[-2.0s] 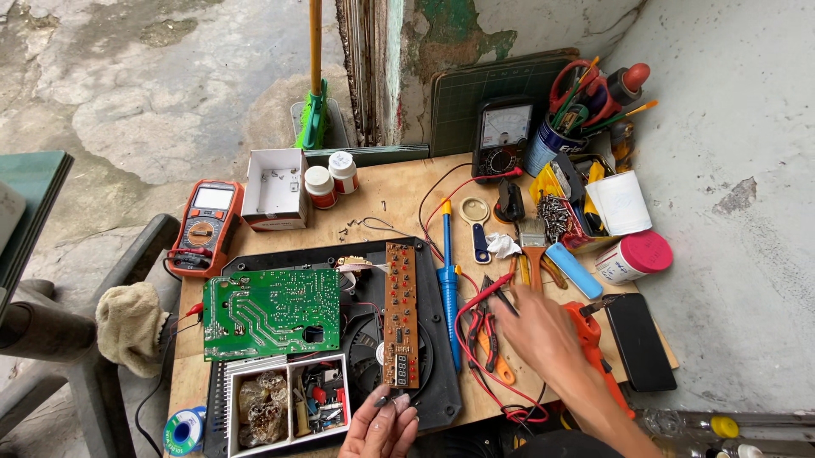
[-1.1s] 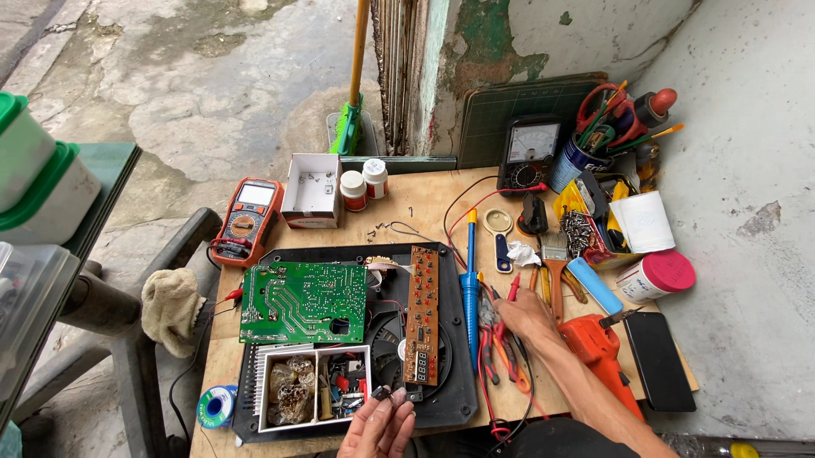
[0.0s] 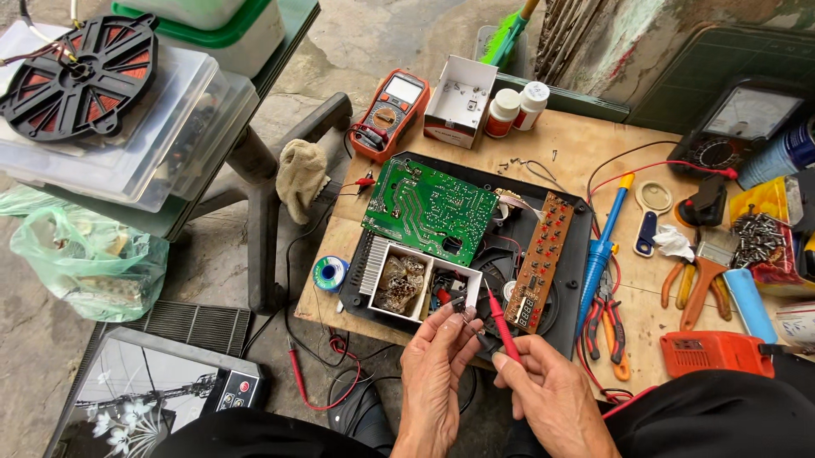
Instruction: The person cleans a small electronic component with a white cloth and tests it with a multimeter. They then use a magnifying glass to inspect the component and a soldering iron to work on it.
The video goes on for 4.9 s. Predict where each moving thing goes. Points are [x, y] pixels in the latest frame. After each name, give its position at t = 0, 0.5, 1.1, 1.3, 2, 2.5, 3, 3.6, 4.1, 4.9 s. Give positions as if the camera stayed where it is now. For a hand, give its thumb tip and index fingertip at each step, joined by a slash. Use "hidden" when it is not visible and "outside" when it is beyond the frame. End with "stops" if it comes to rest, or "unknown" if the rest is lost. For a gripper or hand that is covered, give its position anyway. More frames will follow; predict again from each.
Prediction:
small black electronic component: [458, 305] [458, 313] [459, 317] [456, 320] [497, 332] [503, 335] [509, 338] [500, 333] [487, 329] [448, 336]
red multimeter probe: [502, 326] [500, 328] [496, 330] [492, 334] [513, 303] [538, 290] [535, 300] [522, 308] [589, 263] [545, 314]
black multimeter probe: [488, 342] [488, 346] [484, 348] [481, 350] [518, 385] [482, 377] [493, 380] [489, 378] [477, 367] hidden
left hand: [458, 316]/[454, 305] [455, 323]/[455, 310] [464, 327]/[450, 307] [463, 327]/[448, 306] [495, 340]/[491, 326] [473, 335]/[496, 334] [501, 342]/[502, 330] [497, 342]/[495, 336] [482, 338]/[484, 330] [445, 341]/[450, 337]
right hand: [497, 356]/[493, 361] [496, 357]/[496, 366] [490, 361]/[492, 369] [488, 363]/[486, 371] [511, 321]/[513, 330] [530, 309]/[535, 327] [527, 316]/[531, 327] [513, 324]/[518, 334] [588, 307]/[607, 259] [550, 307]/[527, 309]

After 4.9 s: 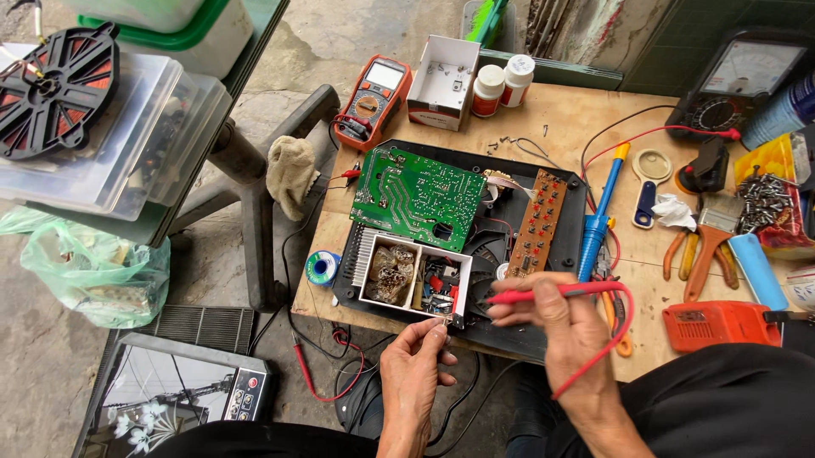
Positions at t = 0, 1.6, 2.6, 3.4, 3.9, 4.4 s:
red multimeter probe: [535, 294] [488, 301] [488, 299] [497, 345] [505, 339] [502, 348]
right hand: [539, 286]/[518, 290] [458, 310]/[461, 312] [461, 305]/[464, 304] [471, 340]/[467, 327] [478, 333]/[474, 322] [475, 340]/[469, 333]

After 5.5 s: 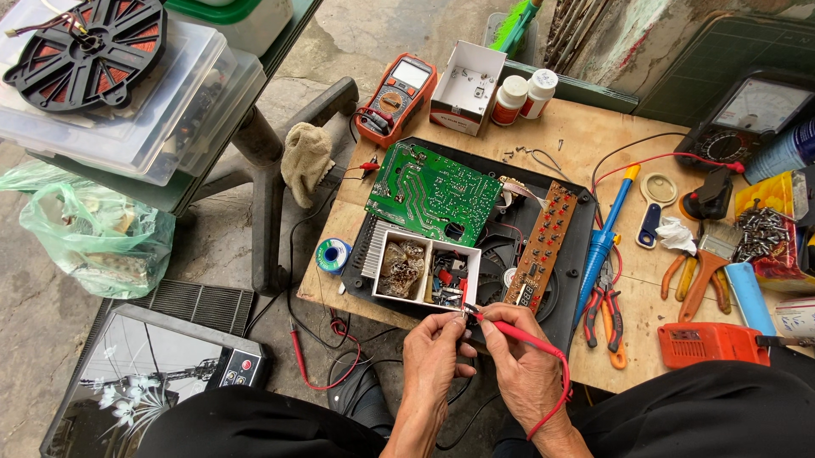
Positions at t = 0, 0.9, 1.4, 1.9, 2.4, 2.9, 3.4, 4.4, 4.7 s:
red multimeter probe: [516, 332] [522, 325] [506, 326] [504, 327] [517, 320] [518, 318] [529, 324] [543, 323] [543, 322]
black multimeter probe: [472, 327] [479, 328] [470, 330] [468, 329] [474, 329] [469, 330] [456, 351] [469, 360] [468, 361]
right hand: [488, 324]/[483, 319] [490, 317]/[486, 311] [482, 317]/[478, 314] [481, 319]/[475, 314] [488, 313]/[484, 310] [487, 313]/[484, 310] [498, 314]/[493, 311] [506, 318]/[508, 312] [505, 317]/[507, 313]

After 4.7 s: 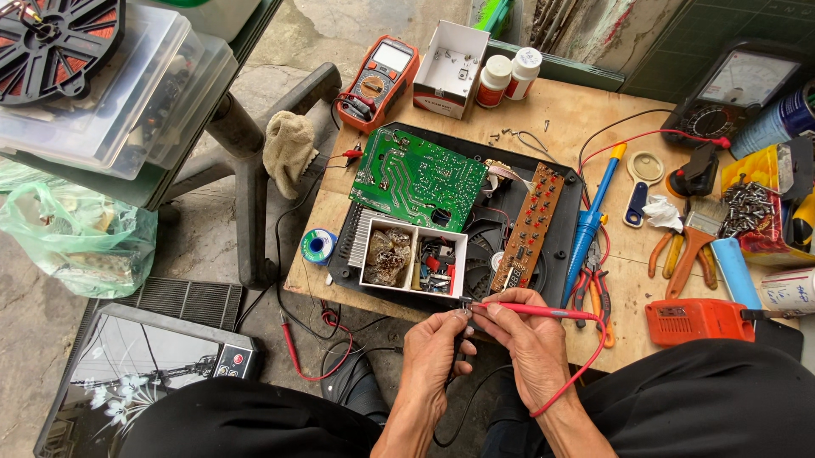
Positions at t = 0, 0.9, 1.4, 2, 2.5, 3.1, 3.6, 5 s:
small black electronic component: [466, 307] [469, 309] [480, 302] [485, 305] [471, 303] [471, 303] [469, 304] [532, 299]
red multimeter probe: [530, 309] [531, 309] [550, 313] [556, 314] [549, 316] [544, 319] [543, 319] [650, 299]
black multimeter probe: [456, 350] [462, 346] [450, 320] [450, 322] [439, 324] [437, 325] [438, 325] [479, 318]
left hand: [465, 313]/[471, 317] [466, 316]/[472, 320] [478, 308]/[482, 295] [477, 309]/[486, 301] [466, 303]/[466, 303] [467, 304]/[463, 313] [467, 305]/[465, 315] [483, 273]/[516, 279]
right hand: [491, 305]/[494, 301] [494, 305]/[499, 301] [508, 310]/[513, 306] [513, 312]/[518, 306] [516, 310]/[513, 302] [504, 311]/[506, 300] [505, 312]/[507, 302] [577, 296]/[577, 285]

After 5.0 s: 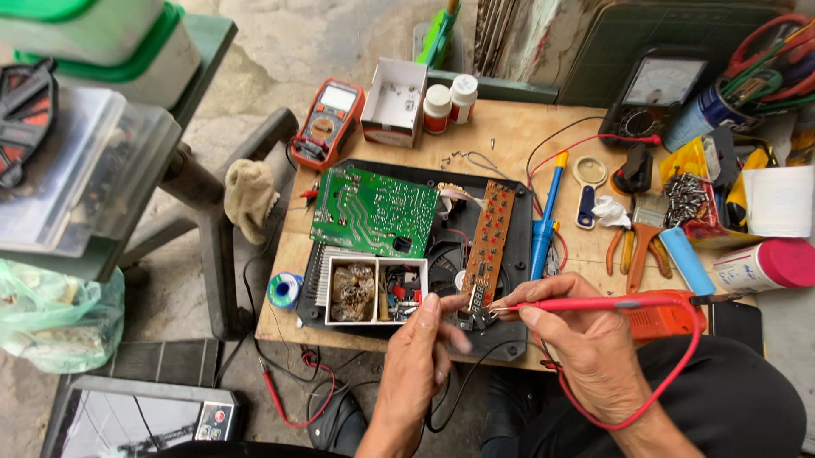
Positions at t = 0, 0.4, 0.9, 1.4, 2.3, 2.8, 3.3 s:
small black electronic component: [483, 318] [487, 276] [473, 256] [433, 247] [424, 248] [423, 252] [497, 317]
red multimeter probe: [586, 304] [583, 233] [567, 227] [527, 209] [515, 218] [557, 214] outside
black multimeter probe: [437, 343] [416, 289] [404, 245] [378, 270] [380, 280] [381, 280] [463, 332]
left hand: [433, 300]/[470, 300] [489, 291]/[484, 266] [414, 255]/[427, 256] [437, 260]/[425, 241] [431, 259]/[421, 246] [427, 264]/[421, 249] [495, 323]/[499, 304]
right hand: [522, 309]/[521, 299] [523, 255]/[522, 246] [501, 247]/[501, 240] [468, 229]/[466, 222] [457, 233]/[457, 224] [496, 212]/[497, 199] outside

